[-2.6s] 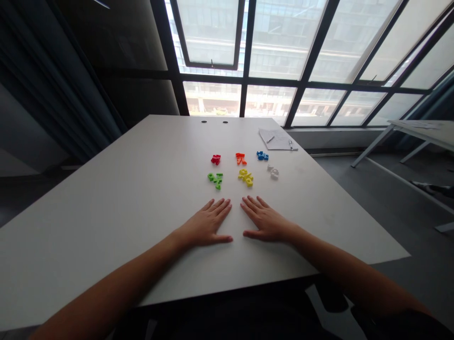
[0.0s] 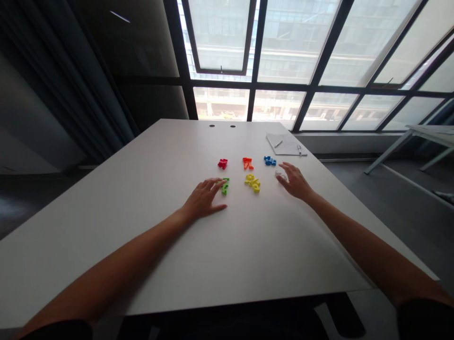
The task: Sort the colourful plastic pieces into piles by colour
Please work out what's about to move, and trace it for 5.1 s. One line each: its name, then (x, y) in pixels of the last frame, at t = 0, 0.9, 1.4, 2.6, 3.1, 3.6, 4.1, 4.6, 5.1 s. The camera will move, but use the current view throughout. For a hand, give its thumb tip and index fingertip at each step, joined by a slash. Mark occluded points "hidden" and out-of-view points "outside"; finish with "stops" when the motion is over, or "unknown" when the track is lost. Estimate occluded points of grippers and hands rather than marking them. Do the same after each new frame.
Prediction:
pile of colourful plastic pieces: (248, 175) (248, 175) (247, 180) (247, 187) (247, 190) stops
left hand: (227, 205)/(226, 181) (241, 158)/(236, 155) (246, 172)/(246, 171) (248, 196)/(250, 174) (241, 180)/(242, 169) (258, 214)/(258, 181) (248, 192)/(250, 186) (254, 204)/(258, 196) (248, 200)/(253, 199)
right hand: (277, 177)/(278, 166) (252, 156)/(254, 158) (249, 168)/(250, 174) (247, 185)/(246, 172) (258, 173)/(255, 172) (257, 172)/(251, 171) (269, 167)/(261, 168) (255, 164)/(247, 166) (260, 178)/(258, 176)

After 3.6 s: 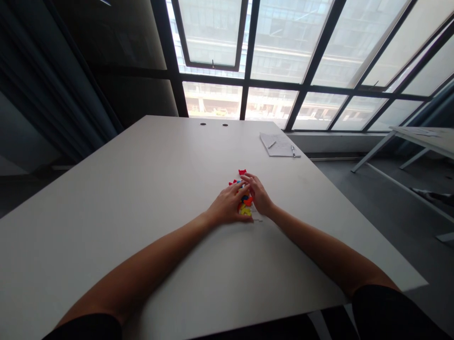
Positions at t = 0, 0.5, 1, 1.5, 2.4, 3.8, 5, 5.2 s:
pile of colourful plastic pieces: (244, 200) (242, 198) (242, 200) (243, 196) (237, 198) (207, 197) (190, 201) (185, 196)
left hand: (252, 221)/(252, 186) (241, 198)/(244, 191) (248, 212)/(251, 202) (241, 207)/(247, 206) (239, 221)/(240, 183) (234, 202)/(235, 197) (215, 186)/(215, 183) (227, 206)/(226, 193)
right hand: (250, 177)/(244, 175) (263, 171)/(254, 171) (248, 168)/(240, 169) (254, 182)/(251, 179) (240, 220)/(237, 177) (250, 191)/(249, 182) (249, 194)/(247, 188) (248, 194)/(246, 188)

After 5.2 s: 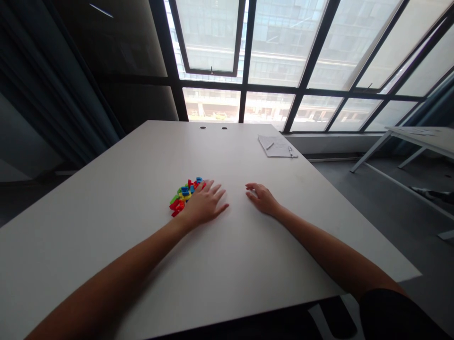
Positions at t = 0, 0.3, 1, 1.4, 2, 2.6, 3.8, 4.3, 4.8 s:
pile of colourful plastic pieces: (187, 195) (187, 195) (185, 194) (184, 193) (184, 194) (184, 193) (175, 193) stops
left hand: (227, 205)/(226, 193) (223, 210)/(227, 198) (212, 197)/(211, 185) (212, 197)/(211, 186) (211, 196)/(212, 184) (211, 195)/(206, 181) (219, 201)/(224, 198) (216, 191)/(216, 182) (205, 184)/(190, 174)

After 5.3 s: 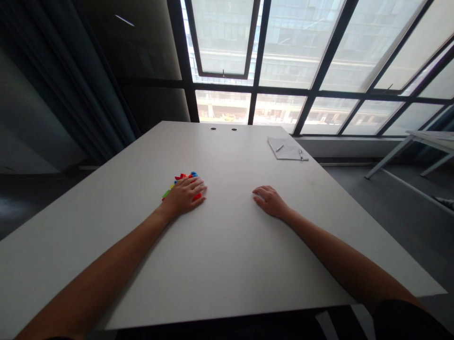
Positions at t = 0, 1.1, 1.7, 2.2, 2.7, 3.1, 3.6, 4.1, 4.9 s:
left hand: (204, 198)/(208, 189) (230, 210)/(233, 212) (228, 204)/(231, 205) (230, 208)/(233, 208) (228, 206)/(231, 206) (230, 205)/(233, 204) (240, 209)/(238, 184) (243, 218)/(241, 188) (243, 220)/(241, 196)
right hand: (255, 198)/(252, 195) (262, 190)/(259, 194) (270, 196)/(263, 197) (272, 200)/(266, 201) (271, 200)/(264, 201) (267, 202)/(259, 203) (254, 199)/(251, 182) (246, 213)/(252, 182) (245, 219)/(246, 195)

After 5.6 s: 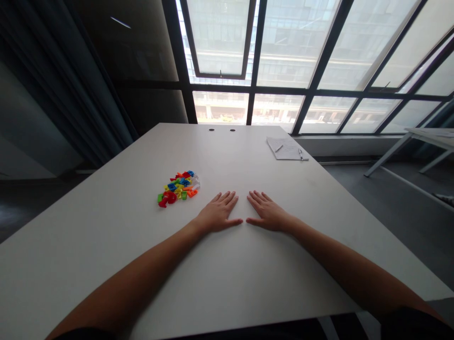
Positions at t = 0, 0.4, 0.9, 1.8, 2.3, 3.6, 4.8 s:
pile of colourful plastic pieces: (179, 188) (179, 188) (179, 188) (179, 188) (179, 188) (185, 190) (242, 216)
white plastic piece: hidden hidden hidden hidden hidden (201, 181) (236, 184)
left hand: (243, 222)/(240, 197) (243, 221)/(241, 197) (243, 221)/(240, 197) (243, 221)/(240, 197) (233, 206)/(235, 202) (198, 188)/(195, 177) (251, 222)/(258, 207)
right hand: (246, 222)/(246, 197) (246, 222)/(246, 197) (246, 222)/(246, 197) (246, 221)/(246, 197) (261, 199)/(251, 194) (257, 201)/(251, 200) (256, 197)/(252, 191)

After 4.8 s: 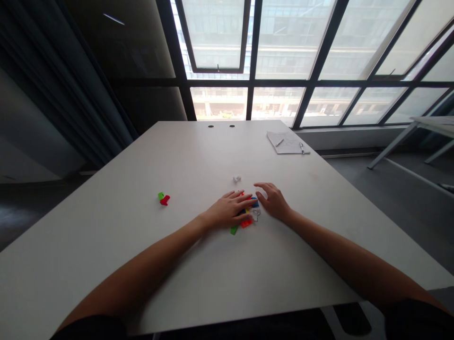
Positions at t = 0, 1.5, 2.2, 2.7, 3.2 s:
left hand: (252, 217)/(259, 202) (217, 223)/(223, 209) (219, 196)/(219, 196) (226, 203)/(228, 202) (231, 198)/(237, 194)
right hand: (257, 192)/(253, 186) (255, 187)/(250, 183) (248, 182)/(239, 185) (260, 196)/(251, 189) (262, 196)/(252, 193)

